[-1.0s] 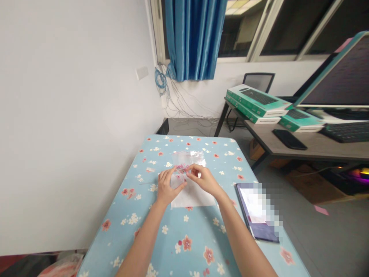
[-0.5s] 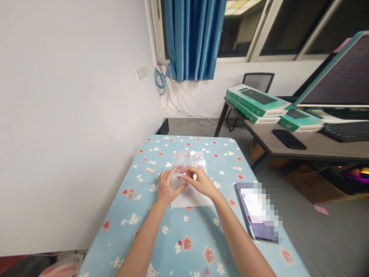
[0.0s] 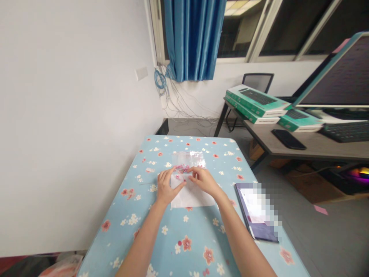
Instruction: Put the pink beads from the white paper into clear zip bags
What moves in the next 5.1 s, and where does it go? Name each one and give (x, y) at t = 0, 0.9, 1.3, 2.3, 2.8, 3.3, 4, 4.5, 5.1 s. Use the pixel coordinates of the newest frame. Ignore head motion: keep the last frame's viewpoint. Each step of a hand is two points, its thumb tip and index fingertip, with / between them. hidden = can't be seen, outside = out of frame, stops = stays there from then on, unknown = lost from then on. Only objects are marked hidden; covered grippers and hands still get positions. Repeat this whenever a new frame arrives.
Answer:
clear zip bag with pink beads: (180, 178) (179, 178) (179, 178) (179, 178) (180, 174) (181, 183) (181, 183) (185, 186) (191, 200)
left hand: (184, 182)/(176, 167) (184, 182)/(175, 168) (184, 183)/(176, 168) (183, 182)/(176, 168) (176, 177)/(172, 169) (173, 175)/(173, 177) (178, 176)/(178, 178) (184, 181)/(186, 181) (183, 191)/(185, 192)
right hand: (190, 176)/(186, 173) (188, 177)/(187, 177) (188, 171)/(187, 171) (182, 182)/(184, 179) (186, 174)/(186, 178) (187, 174)/(186, 175) (185, 175)/(184, 175) (189, 180)/(187, 178) (198, 190)/(198, 194)

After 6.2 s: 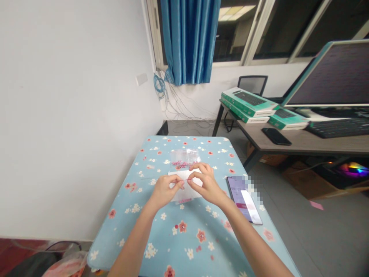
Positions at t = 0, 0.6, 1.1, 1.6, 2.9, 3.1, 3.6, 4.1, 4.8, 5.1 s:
clear zip bag with pink beads: (184, 192) (184, 187) (179, 171) (173, 157) stops
left hand: (183, 181)/(183, 188) (185, 182)/(187, 185) (174, 167)/(176, 170) (167, 152)/(169, 151) (184, 199)/(189, 194) (209, 222)/(208, 218) (220, 242)/(218, 240) (204, 261)/(224, 257) (198, 219)/(200, 214) (197, 220)/(201, 215)
right hand: (188, 181)/(188, 182) (187, 181)/(187, 183) (182, 166)/(183, 167) (175, 150)/(175, 150) (198, 196)/(193, 190) (199, 206)/(192, 197) (199, 203)/(196, 199) (185, 203)/(183, 204) (186, 194)/(185, 202) (185, 193)/(185, 203)

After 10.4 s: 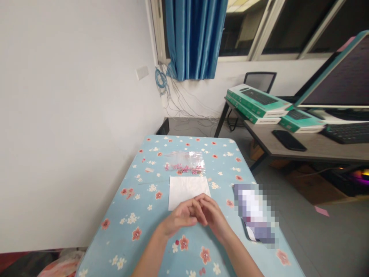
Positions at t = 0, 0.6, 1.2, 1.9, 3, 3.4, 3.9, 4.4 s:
clear zip bag: hidden (195, 162) (197, 163) (178, 186) (187, 190) (187, 194) (189, 192) (189, 192)
left hand: (198, 218)/(201, 215) (193, 172)/(192, 166) (194, 170)/(195, 168) (186, 187)/(173, 172) (188, 194)/(184, 180) (183, 200)/(187, 183) (190, 195)/(191, 193) (188, 192)/(190, 195)
right hand: (199, 199)/(195, 201) (205, 166)/(206, 165) (205, 164)/(206, 167) (183, 195)/(183, 196) (197, 193)/(193, 191) (194, 196)/(194, 199) (194, 195)/(193, 196) (191, 196)/(190, 196)

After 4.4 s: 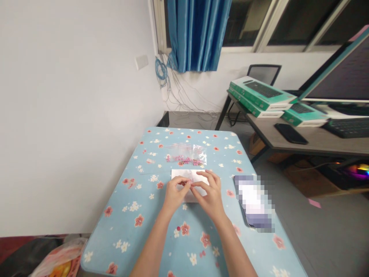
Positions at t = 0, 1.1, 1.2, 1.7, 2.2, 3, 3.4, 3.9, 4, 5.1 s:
clear zip bag: (190, 182) (191, 185) (191, 186) (192, 184) (192, 185) (170, 178) (188, 184) (194, 187) (194, 187) (199, 187)
left hand: (190, 182)/(192, 185) (192, 182)/(192, 186) (193, 183)/(193, 186) (191, 183)/(192, 187) (195, 192)/(192, 173) (181, 177)/(169, 167) (189, 184)/(188, 173) (193, 184)/(198, 179) (194, 184)/(198, 179) (196, 184)/(206, 174)
right hand: (193, 186)/(191, 186) (195, 184)/(192, 185) (196, 184)/(193, 185) (198, 183)/(197, 184) (200, 184)/(198, 186) (195, 194)/(192, 186) (204, 177)/(200, 167) (201, 175)/(195, 173) (201, 176)/(196, 174) (198, 180)/(195, 176)

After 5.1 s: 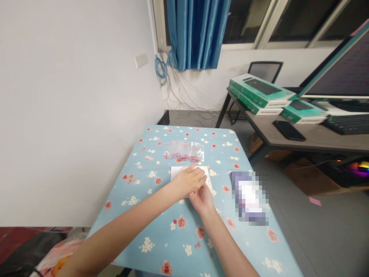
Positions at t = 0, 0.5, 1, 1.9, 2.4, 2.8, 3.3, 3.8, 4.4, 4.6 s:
clear zip bag: (196, 182) (166, 176) (196, 185) (166, 173) (164, 175) stops
small bunch of pink beads: hidden (199, 188) hidden hidden hidden hidden hidden hidden (187, 173) (187, 173)
left hand: (193, 179)/(203, 170) (164, 180)/(172, 165) (198, 180)/(201, 179) (165, 176)/(174, 161) (170, 183)/(168, 165) (166, 177)/(167, 167) (165, 177)/(167, 170) (165, 177)/(167, 169) (164, 178)/(167, 171) (165, 175)/(169, 169)
right hand: (195, 176)/(192, 172) (199, 176)/(194, 170) (194, 177)/(198, 176) (196, 172)/(198, 184) (182, 170)/(185, 176) (181, 168)/(182, 170) (181, 167)/(183, 169) (181, 167)/(183, 169) (202, 154)/(204, 152) (205, 153)/(207, 152)

